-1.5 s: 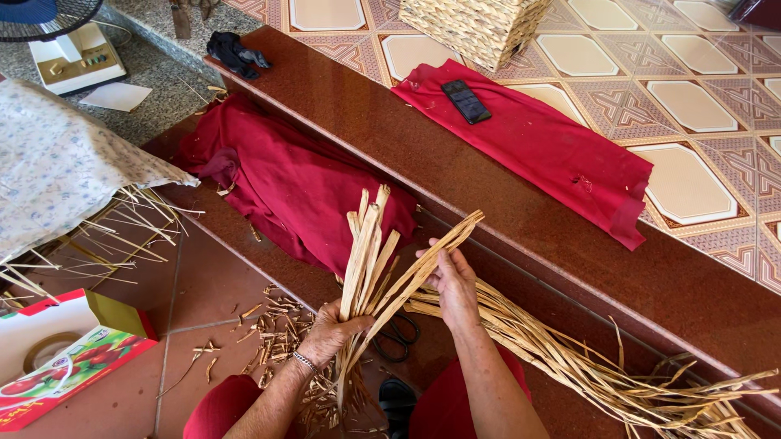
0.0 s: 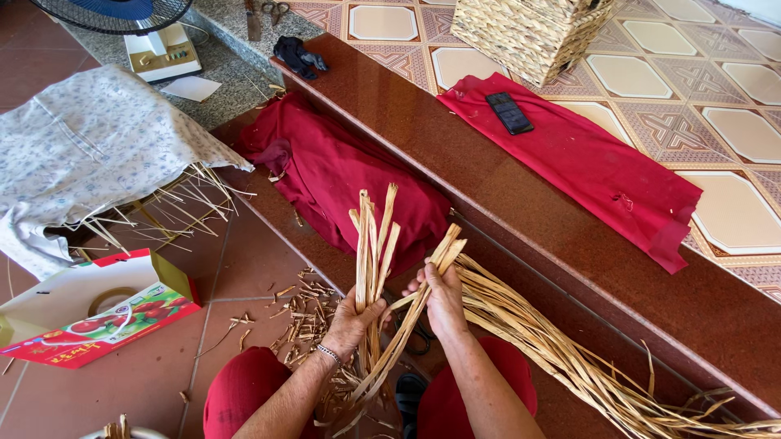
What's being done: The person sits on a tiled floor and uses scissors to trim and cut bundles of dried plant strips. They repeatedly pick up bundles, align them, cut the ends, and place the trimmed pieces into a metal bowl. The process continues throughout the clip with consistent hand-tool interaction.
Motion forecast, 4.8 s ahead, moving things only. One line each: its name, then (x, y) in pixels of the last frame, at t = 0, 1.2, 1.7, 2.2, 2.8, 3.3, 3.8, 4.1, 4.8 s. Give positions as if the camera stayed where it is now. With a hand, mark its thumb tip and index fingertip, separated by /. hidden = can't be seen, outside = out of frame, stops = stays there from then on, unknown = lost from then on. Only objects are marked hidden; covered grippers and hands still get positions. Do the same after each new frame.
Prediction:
bundle of dried plant strips: (372, 315) (385, 317) (392, 318) (395, 321) (397, 327) (387, 330) (388, 339) (373, 344) (350, 347)
left hand: (382, 304)/(380, 290) (388, 306)/(391, 303) (394, 310)/(400, 313) (389, 311)/(403, 313) (399, 333)/(398, 323) (406, 328)/(409, 322) (410, 343)/(413, 340) (398, 325)/(407, 325) (370, 322)/(374, 304)
right hand: (433, 262)/(429, 262) (406, 272)/(408, 268) (414, 269)/(416, 259) (409, 275)/(407, 268) (409, 274)/(402, 269) (385, 303)/(380, 283) (418, 250)/(389, 236) (445, 226)/(409, 229) (412, 329)/(415, 305)

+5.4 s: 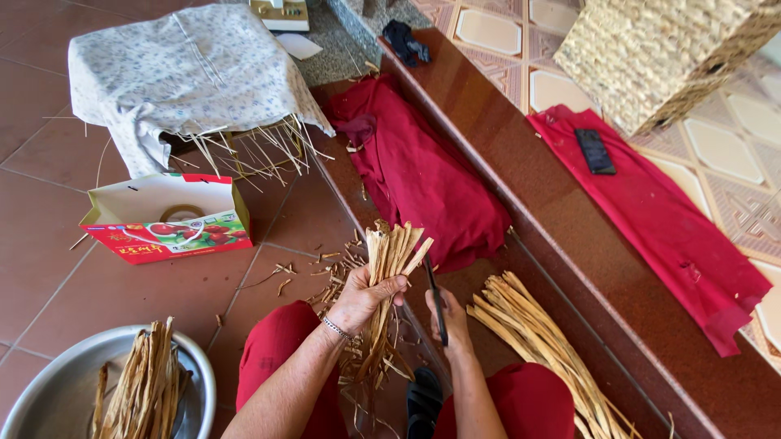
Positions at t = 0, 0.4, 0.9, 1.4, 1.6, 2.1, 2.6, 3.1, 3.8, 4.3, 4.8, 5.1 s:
bundle of dried plant strips: (379, 305) (389, 301) (364, 296) (353, 299) (351, 300) (353, 291) (355, 295) stops
large black scissors: (437, 305) (458, 286) (422, 284) (406, 280) (405, 282) (408, 276) (408, 281) (406, 283) (406, 286) (403, 286) (410, 288) (418, 289)
left hand: (401, 279)/(403, 276) (410, 282)/(411, 284) (382, 277)/(382, 277) (372, 280)/(373, 280) (369, 283)/(370, 283) (360, 270)/(361, 245) (370, 271)/(365, 263) (375, 274)/(375, 274) (367, 263)/(363, 242) (370, 267)/(377, 265) (376, 271)/(382, 265) (374, 267)/(366, 243)
right hand: (426, 289)/(431, 281) (484, 307)/(444, 272) (445, 307)/(411, 266) (426, 305)/(394, 268) (422, 305)/(393, 270) (419, 290)/(393, 277) (429, 299)/(390, 280) (417, 303)/(396, 278) (423, 308)/(396, 280) (419, 304)/(392, 293) (418, 300)/(398, 288) (427, 306)/(399, 282)

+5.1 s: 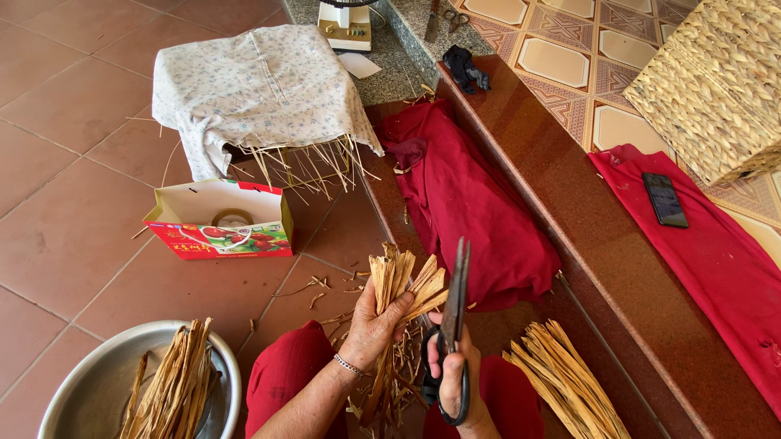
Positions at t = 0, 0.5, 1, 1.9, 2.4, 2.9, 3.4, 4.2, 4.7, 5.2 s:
large black scissors: (450, 329) (429, 325) (432, 325) (435, 328) (431, 324) (434, 325) (432, 324) (436, 322) (441, 324) (425, 327)
left hand: (406, 297)/(400, 270) (411, 301)/(407, 282) (413, 305)/(409, 290) (415, 309)/(414, 293) (410, 301)/(414, 280) (404, 296)/(400, 270) (409, 300)/(413, 291) (403, 292)/(398, 287) (405, 295)/(400, 289) (400, 286)/(395, 265)
right hand: (458, 349)/(430, 316) (442, 345)/(421, 310) (441, 348)/(429, 310) (444, 346)/(422, 320) (441, 335)/(417, 322) (443, 340)/(420, 315) (440, 341)/(424, 313) (445, 340)/(427, 303) (445, 335)/(431, 318) (439, 335)/(412, 321)

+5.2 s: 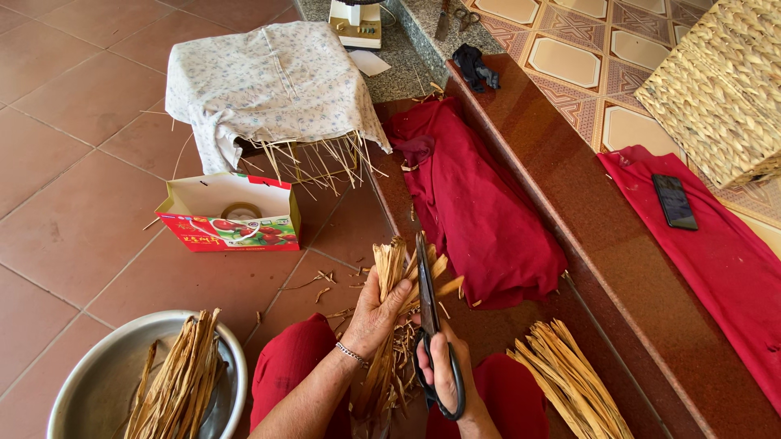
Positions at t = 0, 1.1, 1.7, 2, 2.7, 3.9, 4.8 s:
left hand: (405, 282)/(401, 262) (413, 296)/(418, 305) (416, 299)/(409, 283) (418, 306)/(404, 273) (410, 302)/(407, 296) (417, 294)/(418, 274) (423, 304)/(426, 279)
right hand: (443, 332)/(416, 318) (453, 341)/(430, 321) (433, 352)/(429, 308) (435, 338)/(431, 308) (453, 341)/(433, 304) (441, 337)/(427, 311) (433, 340)/(443, 304)

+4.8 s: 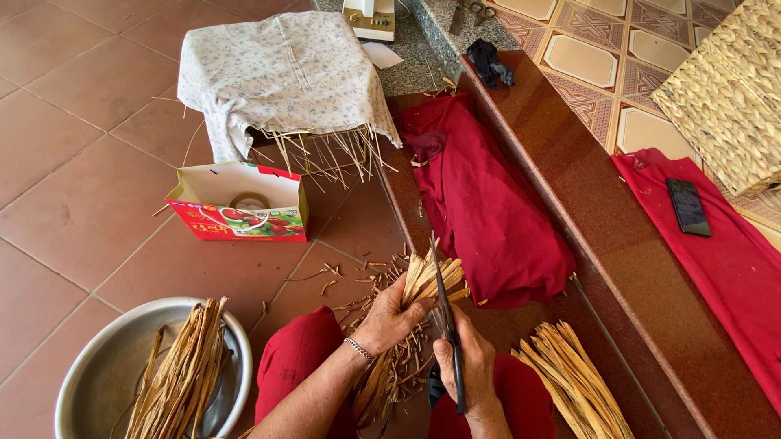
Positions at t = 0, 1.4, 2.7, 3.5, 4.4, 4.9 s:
bundle of dried plant strips: (400, 322) (397, 316) (400, 317) (408, 314) (389, 309) (337, 333)
large black scissors: (448, 322) (448, 320) (452, 326) (447, 324) (480, 305) (464, 326)
left hand: (429, 301)/(433, 276) (415, 278)/(426, 259) (412, 275)/(427, 263) (418, 285)/(424, 293) (430, 308)/(406, 247) (363, 334)/(367, 294)
right hand: (438, 337)/(449, 301) (454, 333)/(441, 309) (462, 348)/(438, 313) (445, 339)/(445, 305) (471, 299)/(464, 293) (454, 332)/(472, 308)

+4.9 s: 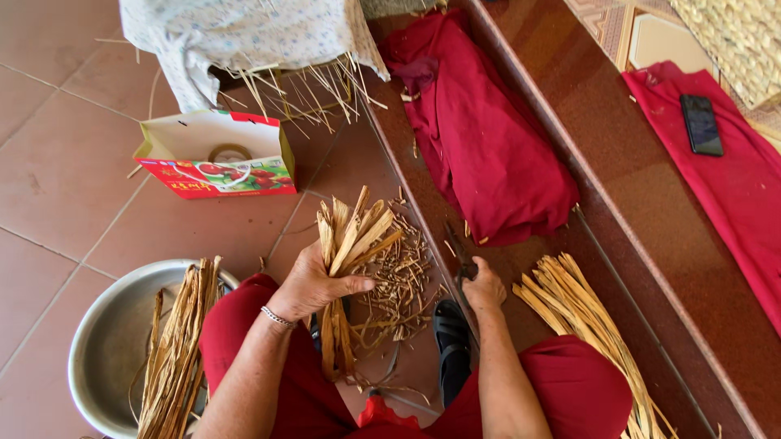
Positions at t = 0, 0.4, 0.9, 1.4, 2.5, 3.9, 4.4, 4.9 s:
bundle of dried plant strips: (338, 283) (352, 291) (378, 299) (386, 286) (258, 220) (363, 235) (358, 235) (363, 230)
large black scissors: (465, 266) (477, 266) (480, 299) (480, 299) (480, 299) (470, 261) (476, 268) (475, 269)
left hand: (365, 282)/(366, 242) (383, 288)/(384, 269) (419, 297)/(417, 277) (413, 266)/(420, 259) (20, 149)/(69, 167) (366, 233)/(373, 242) (350, 219)/(367, 219) (350, 219)/(369, 211)
right hand: (456, 272)/(472, 249) (470, 276)/(483, 255) (398, 239)/(373, 219) (441, 224)/(439, 173) (427, 257)/(427, 244) (465, 269)/(478, 252) (470, 283)/(491, 264) (474, 290)/(489, 267)

